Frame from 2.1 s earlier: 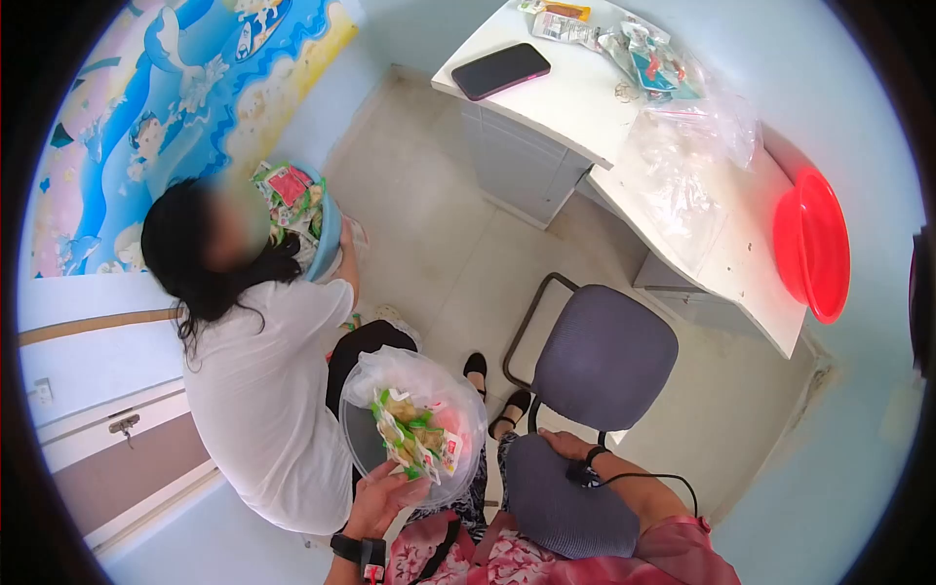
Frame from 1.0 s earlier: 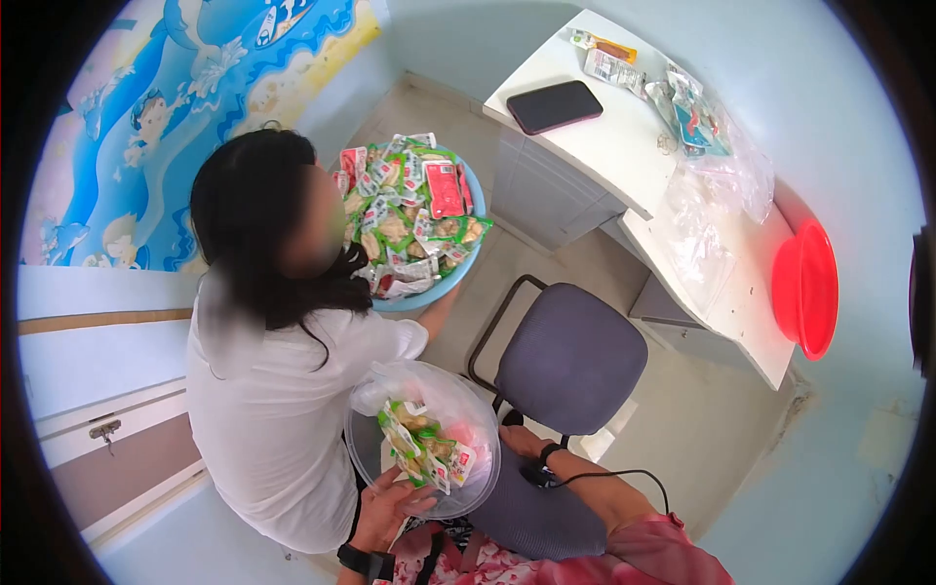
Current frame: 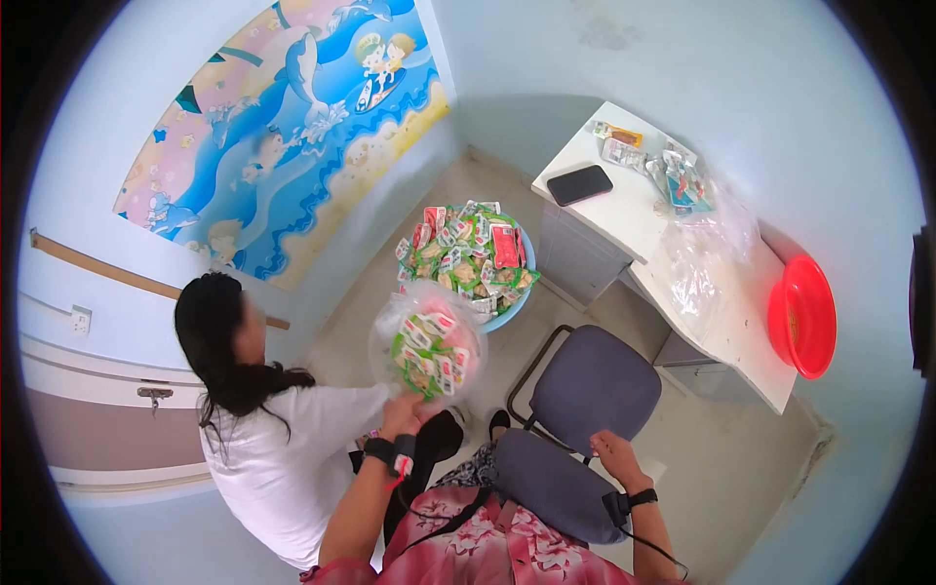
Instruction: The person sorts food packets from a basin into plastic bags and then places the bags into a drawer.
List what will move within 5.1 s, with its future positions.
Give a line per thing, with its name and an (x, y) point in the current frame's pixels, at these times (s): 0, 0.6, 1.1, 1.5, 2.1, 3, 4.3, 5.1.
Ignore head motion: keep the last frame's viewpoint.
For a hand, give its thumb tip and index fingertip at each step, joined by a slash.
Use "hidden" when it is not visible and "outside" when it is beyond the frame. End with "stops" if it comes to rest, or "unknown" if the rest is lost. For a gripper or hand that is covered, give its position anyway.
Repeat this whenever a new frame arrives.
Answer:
clear plastic tub with a bag of snack packets: (429, 348) (374, 302) (447, 190) (517, 138) (515, 158) (511, 180) (604, 103) (660, 133)
gray padded chair: (594, 392) (589, 384) (602, 364) (609, 363) (608, 373) (594, 396) (620, 405) (602, 365)
left hand: (418, 395)/(420, 384) (380, 335)/(384, 331) (432, 224)/(434, 220) (494, 164)/(500, 164) (487, 180)/(493, 177) (482, 206)/(489, 204) (592, 118)/(595, 119) (643, 122)/(638, 144)
right hand: (595, 440)/(594, 442) (556, 518)/(567, 498) (564, 513)/(571, 482) (565, 510)/(574, 483) (557, 511)/(564, 485) (494, 489)/(515, 480) (601, 470)/(601, 471) (675, 288)/(669, 284)

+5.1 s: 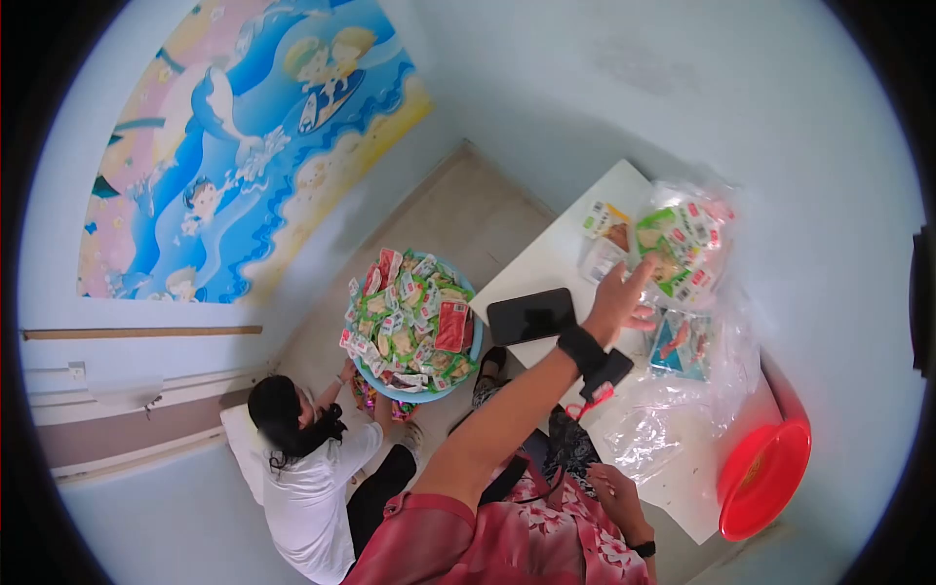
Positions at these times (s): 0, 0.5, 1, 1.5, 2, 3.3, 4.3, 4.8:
left hand: (649, 261)/(636, 272) (475, 385)/(480, 389) (518, 430)/(522, 414) (545, 414)/(551, 399) (526, 411)/(533, 405) (622, 442)/(636, 427) (607, 434)/(622, 429) (528, 420)/(532, 414)
right hand: (593, 481)/(593, 467) (576, 487)/(577, 478) (583, 468)/(592, 457) (573, 462)/(584, 443) (586, 468)/(606, 455) (656, 471)/(660, 467) (668, 468)/(680, 464) (666, 464)/(680, 459)

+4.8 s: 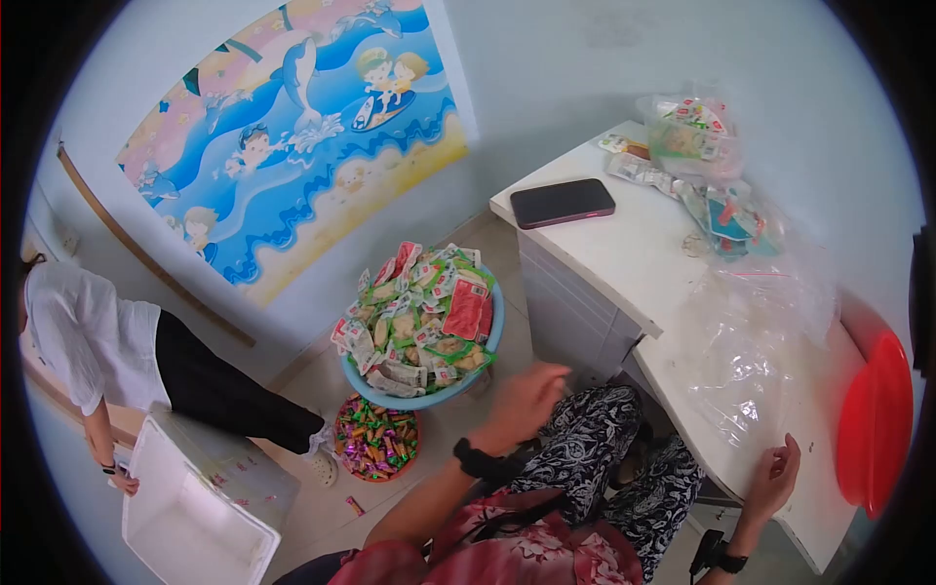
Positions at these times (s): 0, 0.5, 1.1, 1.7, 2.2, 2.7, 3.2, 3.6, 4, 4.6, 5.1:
bunch of green-edged food packets: hidden hidden hidden hidden hidden hidden (368, 289) (357, 279) (309, 285) (613, 267) (651, 258)
left hand: (557, 383)/(564, 370) (394, 331)/(377, 325) (391, 320)/(382, 317) (400, 264)/(399, 256) (426, 282)/(420, 263) (407, 274)/(407, 265) (374, 292)/(368, 268) (348, 291)/(341, 278) (281, 290)/(280, 285) (574, 251)/(580, 234) (651, 223)/(645, 216)
right hand: (772, 453)/(790, 435) (797, 463)/(813, 445) (732, 421)/(729, 409) (707, 423)/(700, 406) (686, 401)/(677, 386) (639, 411)/(632, 400) (590, 429)/(576, 422) (496, 290)/(478, 244) (577, 381)/(565, 357) (676, 333)/(717, 287) (680, 322)/(703, 304)

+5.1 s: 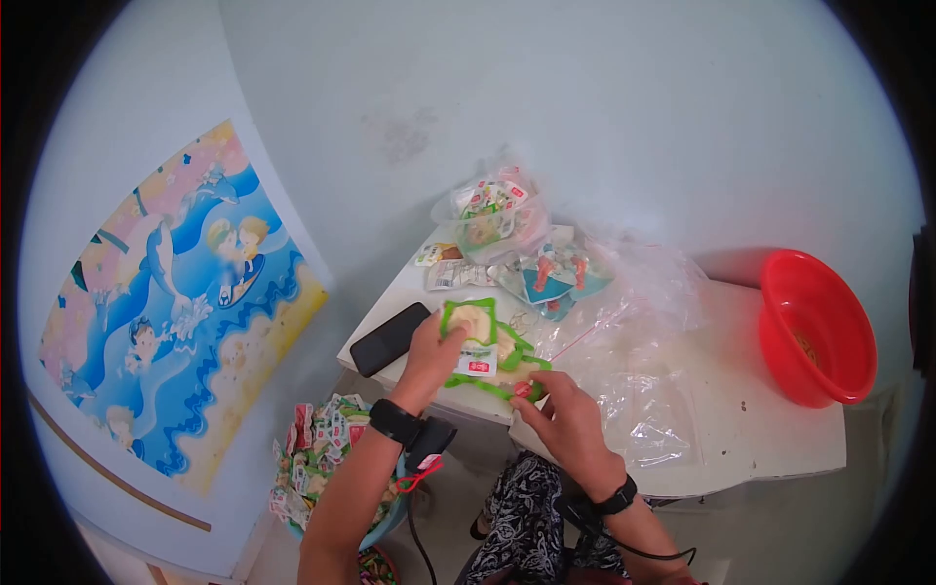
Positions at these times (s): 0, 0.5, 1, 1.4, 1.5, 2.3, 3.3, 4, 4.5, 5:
bunch of green-edged food packets: (486, 351) (486, 331) (476, 337) stops
green-edged food packet with white label: hidden hidden hidden hidden hidden hidden (297, 458) (433, 488) (539, 369) (491, 291)
left hand: (466, 327)/(464, 319) (425, 380)/(417, 353) (300, 493)/(294, 496) (314, 478)/(280, 478) (310, 478)/(276, 476) (322, 456)/(316, 439) (299, 456)/(289, 453) (416, 494)/(400, 486) (381, 401)/(335, 364) (380, 376)/(342, 322)
right hand: (519, 402)/(535, 377) (501, 370)/(517, 350) (532, 487)/(532, 480) (507, 498)/(504, 491) (509, 500)/(507, 493) (524, 505)/(522, 500) (528, 514)/(526, 508) (444, 522)/(452, 457) (538, 380)/(554, 340) (489, 296)/(505, 262)

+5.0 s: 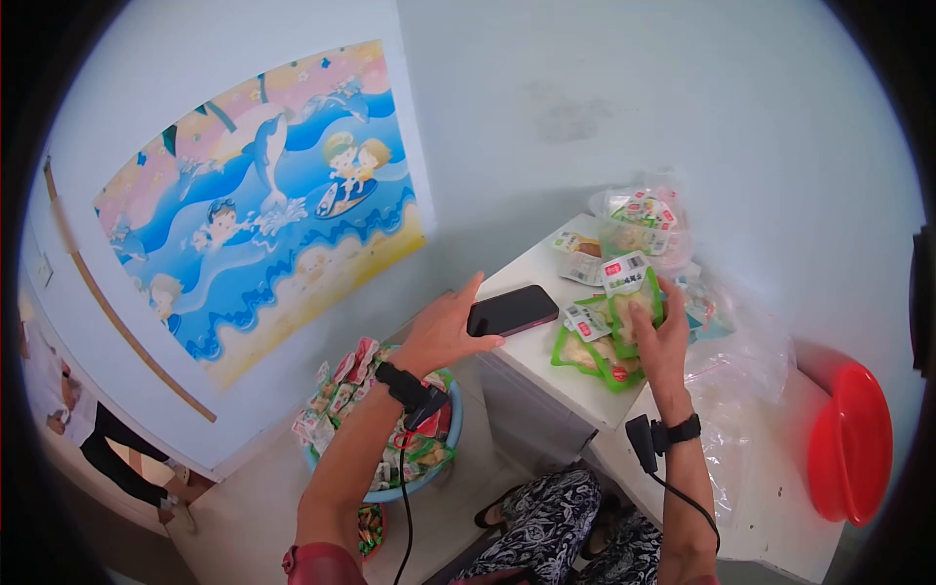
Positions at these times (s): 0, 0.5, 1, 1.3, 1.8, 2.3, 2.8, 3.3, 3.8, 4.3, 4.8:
smartphone in a maroon case: (510, 312) (299, 370) (140, 431) (139, 432) (96, 407) hidden hidden hidden hidden hidden hidden
green-edged food packet with white label: (633, 303) (623, 296) (615, 294) (614, 294) (608, 294) (631, 284) (792, 485) (782, 494) stops
clear zip plastic bag: (717, 468) (717, 468) (717, 468) (717, 468) (717, 468) (717, 468) (717, 468) (717, 468) (693, 474) (683, 468) (676, 467)
left hand: (498, 346)/(474, 277) (281, 395)/(303, 384) (146, 456)/(156, 433) (145, 460)/(152, 433) (167, 440)/(178, 414) (540, 457)/(542, 416) (696, 498)/(715, 465) (694, 517)/(719, 470) (668, 482)/(659, 469) (674, 481)/(673, 475) (642, 470)/(647, 447)
right hand: (636, 307)/(657, 281) (626, 303)/(645, 275) (621, 291)/(638, 267) (618, 294)/(636, 269) (603, 304)/(631, 267) (647, 298)/(673, 262) (799, 491)/(812, 472) (786, 505)/(805, 489) (707, 542)/(715, 518) (720, 430)/(722, 417) (706, 422)/(707, 415)

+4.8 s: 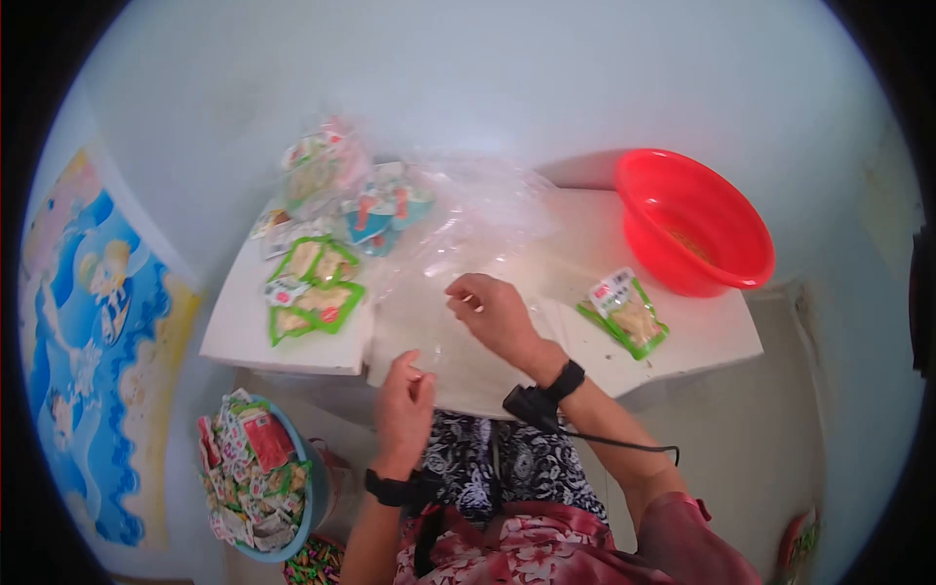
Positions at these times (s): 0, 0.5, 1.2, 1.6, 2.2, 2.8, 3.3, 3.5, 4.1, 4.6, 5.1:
green-edged food packet with white label: (627, 313) (627, 313) (638, 319) (615, 407) (580, 406) (546, 404) (585, 348) (549, 333) (489, 366) (462, 356) (456, 370)
clear zip plastic bag: (468, 355) (505, 345) (495, 348) (487, 368) (467, 372) (473, 359) (497, 346) (504, 350) (480, 366) (463, 362) (465, 376)
left hand: (429, 380)/(416, 358) (446, 375)/(433, 348) (566, 379)/(550, 376) (528, 380)/(524, 376) (495, 385)/(499, 391) (465, 348)/(469, 353) (525, 362)/(524, 364) (542, 370)/(541, 369) (533, 367)/(533, 357) (535, 387)/(512, 359) (461, 422)/(446, 393)
right hand: (457, 299)/(454, 292) (656, 322)/(673, 304) (647, 300)/(662, 295) (636, 381)/(632, 347) (525, 405)/(514, 385) (563, 394)/(555, 362) (619, 348)/(629, 339) (589, 346)/(594, 338) (535, 371)/(524, 368) (520, 366)/(511, 370) (497, 386)/(512, 394)

